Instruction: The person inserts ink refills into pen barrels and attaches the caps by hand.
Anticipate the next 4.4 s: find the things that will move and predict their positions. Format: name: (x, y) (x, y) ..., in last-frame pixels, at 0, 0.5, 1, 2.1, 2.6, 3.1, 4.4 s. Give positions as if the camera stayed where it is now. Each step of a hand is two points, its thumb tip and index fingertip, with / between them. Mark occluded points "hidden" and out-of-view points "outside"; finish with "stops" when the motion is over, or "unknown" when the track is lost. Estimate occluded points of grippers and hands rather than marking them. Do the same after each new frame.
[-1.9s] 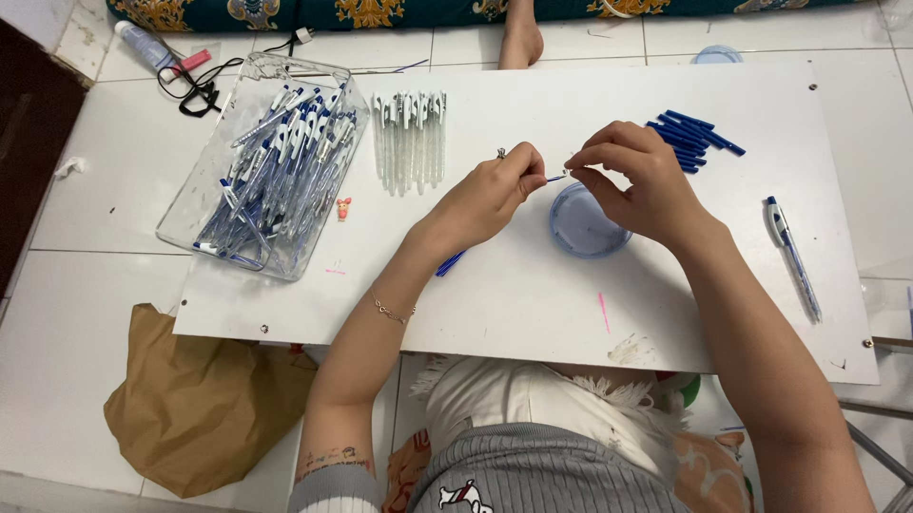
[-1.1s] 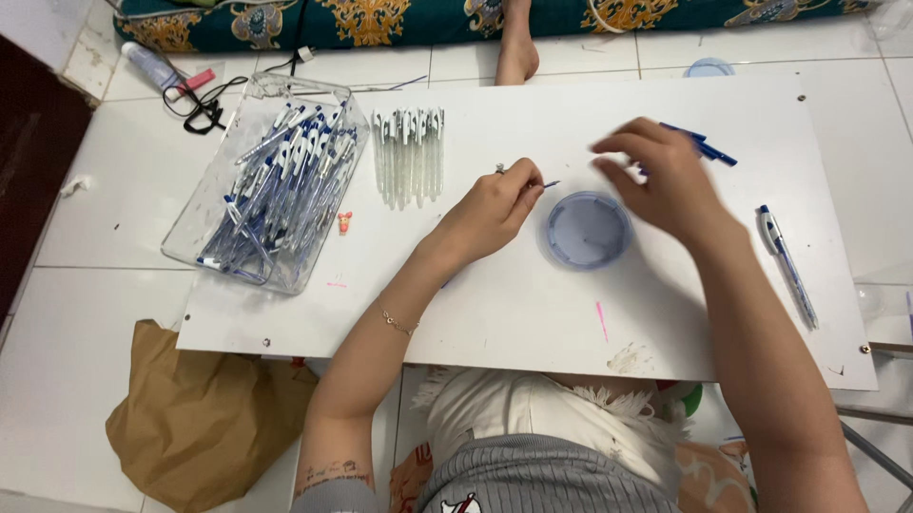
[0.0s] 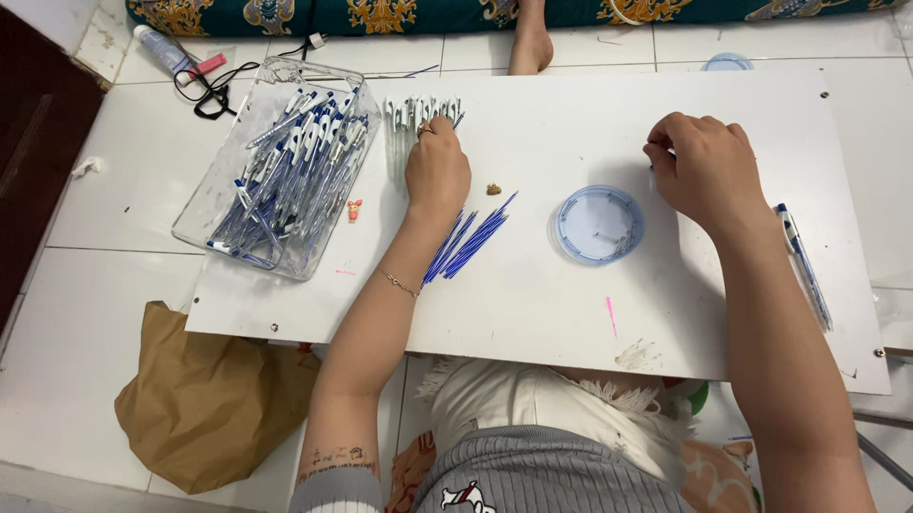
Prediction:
clear pen barrel with white clip: hidden (551, 118) (604, 140) (585, 160) (536, 147) (551, 157) (557, 166)
thin blue ink refill: (456, 124) (511, 124) (540, 160) hidden hidden hidden hidden
blue pen cap: hidden (613, 162) hidden hidden (628, 143) (611, 149) (608, 164)
left hand: (440, 149)/(441, 136) (537, 153)/(516, 152) (560, 179)/(538, 183) (543, 167)/(564, 117) (552, 155)/(562, 131) (558, 160)/(569, 142) (562, 162)/(577, 145)
right hand: (660, 148)/(661, 146) (588, 154)/(582, 133) (619, 132)/(611, 128) (585, 167)/(587, 159) (615, 148)/(598, 117) (607, 149)/(606, 143) (598, 157)/(603, 149)

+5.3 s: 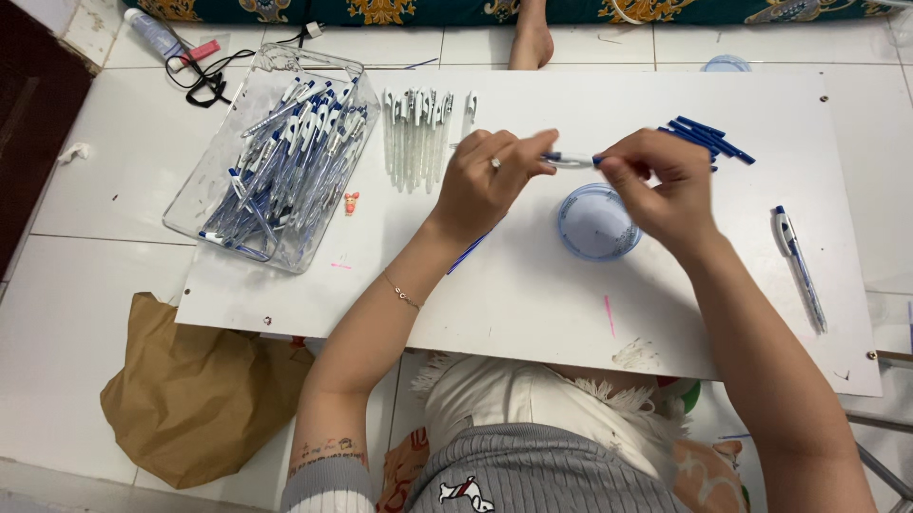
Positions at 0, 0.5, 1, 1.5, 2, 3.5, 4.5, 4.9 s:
clear pen barrel with white clip: (549, 160) (546, 135) hidden hidden hidden hidden hidden hidden
clear pen barrel with white clip: (468, 123) (468, 123) (468, 123) (468, 123) (468, 123) (468, 123) (468, 118) (549, 124)
thin blue ink refill: hidden hidden hidden (509, 200) (520, 174) (553, 172) (566, 152) (683, 97)
round light blue plastic dish: (598, 222) (598, 222) (598, 222) (598, 222) (585, 218) (582, 210) stops
left hand: (559, 162)/(559, 128) (524, 133)/(542, 119) (286, 117)/(263, 111) (504, 205)/(498, 200) (511, 178)/(508, 179) (544, 176)/(540, 178) (478, 141)/(461, 136) (519, 149)/(515, 149)
right hand: (597, 154)/(597, 164) (590, 159)/(597, 125) (583, 217)/(568, 216) (576, 228)/(565, 214) (564, 212)/(569, 193) (598, 164)/(583, 159) (592, 153)/(586, 154) (642, 115)/(633, 116)

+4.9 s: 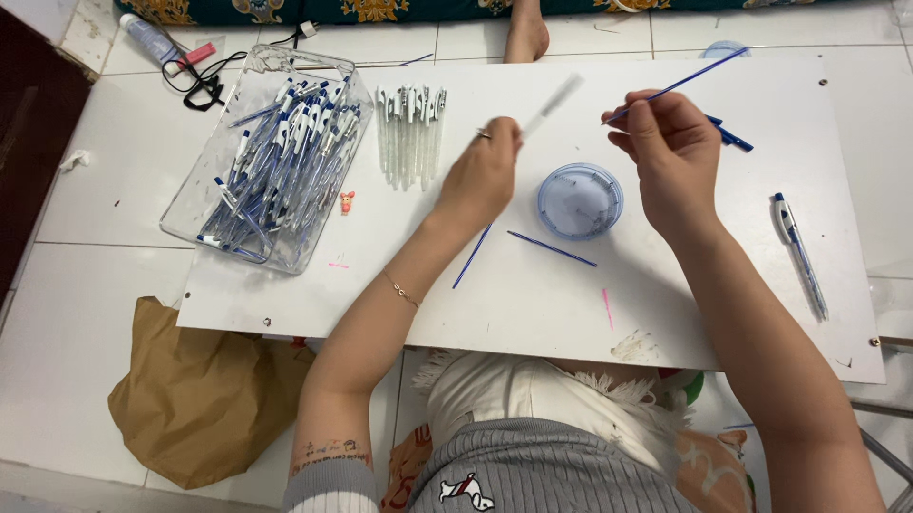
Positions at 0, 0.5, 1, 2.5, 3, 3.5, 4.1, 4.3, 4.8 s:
clear pen barrel with white clip: (542, 115) (569, 142) (553, 127) (557, 135) (560, 145) (554, 138) (304, 28) hidden hidden
thin blue ink refill: (678, 84) (702, 82) (594, 83) hidden hidden hidden hidden hidden hidden
thin blue ink refill: (552, 248) (552, 248) (552, 248) (552, 248) (552, 248) (552, 248) (542, 249) (542, 249) (590, 160)
blue pen cap: hidden hidden (688, 136) (618, 134) (622, 150) (615, 141) hidden hidden hidden
left hand: (515, 142)/(511, 142) (534, 155)/(537, 158) (529, 149)/(537, 138) (509, 131)/(531, 126) (521, 135)/(537, 137) (510, 131)/(529, 132) (302, 93)/(296, 48) (258, 142)/(248, 133) (480, 145)/(478, 141)
right hand: (637, 104)/(628, 105) (652, 97)/(647, 101) (669, 125)/(662, 124) (626, 122)/(619, 129) (602, 152)/(606, 127) (611, 133)/(614, 134) (542, 256)/(539, 244) (543, 251)/(548, 250) (600, 181)/(594, 180)

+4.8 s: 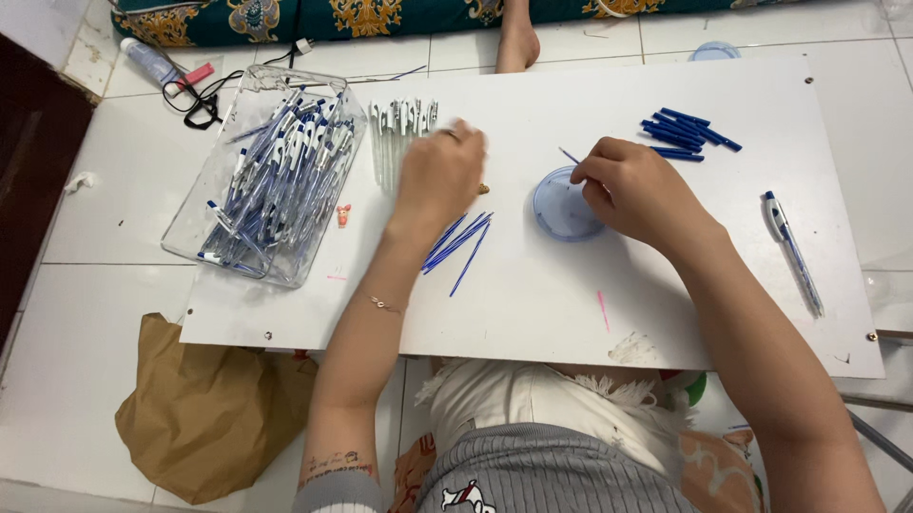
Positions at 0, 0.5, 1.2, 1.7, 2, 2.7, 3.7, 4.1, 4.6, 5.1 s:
clear pen barrel with white clip: hidden hidden hidden hidden (431, 115) (503, 152) (536, 143) (542, 146) (516, 125) (528, 140)
thin blue ink refill: (579, 164) (584, 167) (562, 149) (552, 168) (566, 152) (581, 143) (606, 124) (625, 112) hidden hidden
left hand: (470, 153)/(468, 149) (546, 180)/(546, 169) (524, 148)/(523, 148) (549, 169)/(543, 163) (448, 143)/(432, 132) (478, 170)/(491, 150) (487, 173)/(523, 145) (492, 177)/(544, 140) (512, 141)/(522, 129) (520, 149)/(535, 142)
right hand: (590, 184)/(584, 184) (563, 178)/(565, 174) (581, 149)/(570, 148) (562, 170)/(552, 164) (576, 152)/(568, 149) (598, 137)/(589, 137) (636, 104)/(614, 120) (608, 131)/(579, 118) (669, 155)/(663, 147) (660, 151)/(658, 144)

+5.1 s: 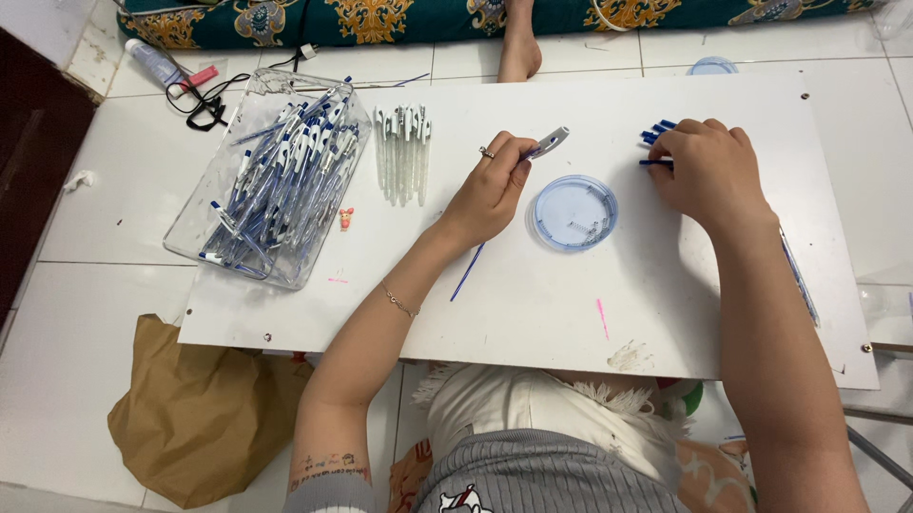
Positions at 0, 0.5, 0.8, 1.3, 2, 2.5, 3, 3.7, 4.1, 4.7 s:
clear pen barrel with white clip: (531, 152) (532, 157) (535, 159) (541, 168) (538, 167) (536, 157) hidden hidden hidden hidden
thin blue ink refill: hidden hidden hidden hidden hidden hidden hidden (456, 210) (484, 181) (505, 180)
blue pen cap: (658, 162) (639, 143) (599, 155) (587, 169) (584, 169) (582, 155) hidden hidden hidden hidden
left hand: (523, 161)/(538, 154) (514, 160)/(534, 149) (521, 160)/(538, 148) (517, 162)/(546, 151) (515, 157)/(544, 146) (509, 153)/(525, 145) (273, 169)/(250, 144) (440, 227)/(440, 226) (473, 190)/(473, 194) (494, 181)/(497, 187)
right hand: (659, 165)/(656, 159) (642, 149)/(638, 144) (605, 148)/(602, 150) (578, 167)/(577, 158) (578, 168)/(581, 165) (573, 171)/(581, 148) (575, 227)/(575, 218) (594, 228)/(592, 216) (604, 227)/(590, 213) (602, 231)/(593, 222)

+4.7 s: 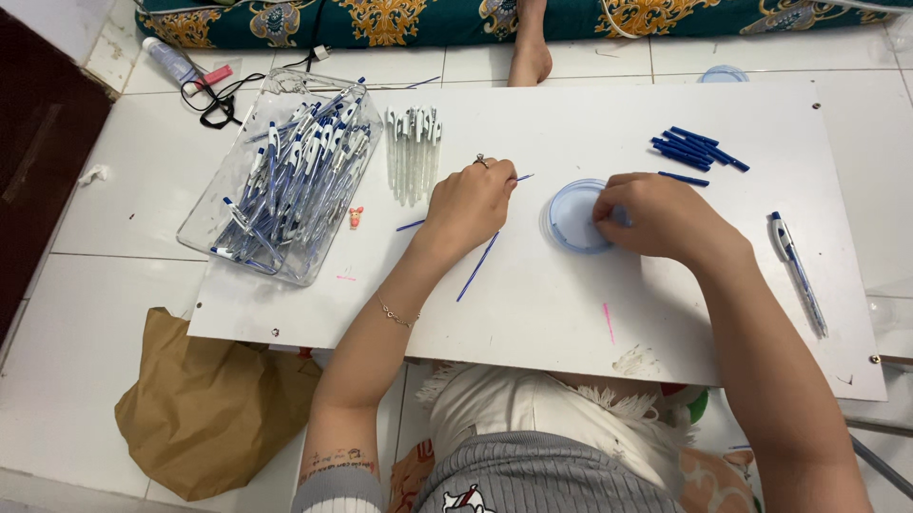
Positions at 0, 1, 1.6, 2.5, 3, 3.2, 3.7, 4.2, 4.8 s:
clear pen barrel with white clip: hidden hidden (471, 149) (575, 168) (577, 165) (555, 147) (553, 157) (546, 154) (552, 168)
thin blue ink refill: (515, 181) (548, 204) (621, 124) (704, 100) (675, 101) (607, 60) hidden hidden hidden
blue pen cap: (685, 178) (685, 178) hidden hidden hidden hidden (652, 154) (615, 152) (605, 171)
left hand: (504, 182)/(507, 187) (546, 209)/(565, 184) (460, 175)/(457, 161) (533, 196)/(566, 182) (547, 192)/(570, 180) (542, 170)/(549, 159) (540, 167)/(554, 158) (523, 156)/(542, 149) (525, 159)/(548, 159)
right hand: (610, 234)/(602, 224) (564, 206)/(563, 202) (598, 155)/(605, 146) (665, 117)/(673, 114) (623, 137)/(623, 115) (653, 161)/(646, 155) (661, 160)/(667, 157) (622, 142)/(620, 146) (595, 165)/(596, 158)

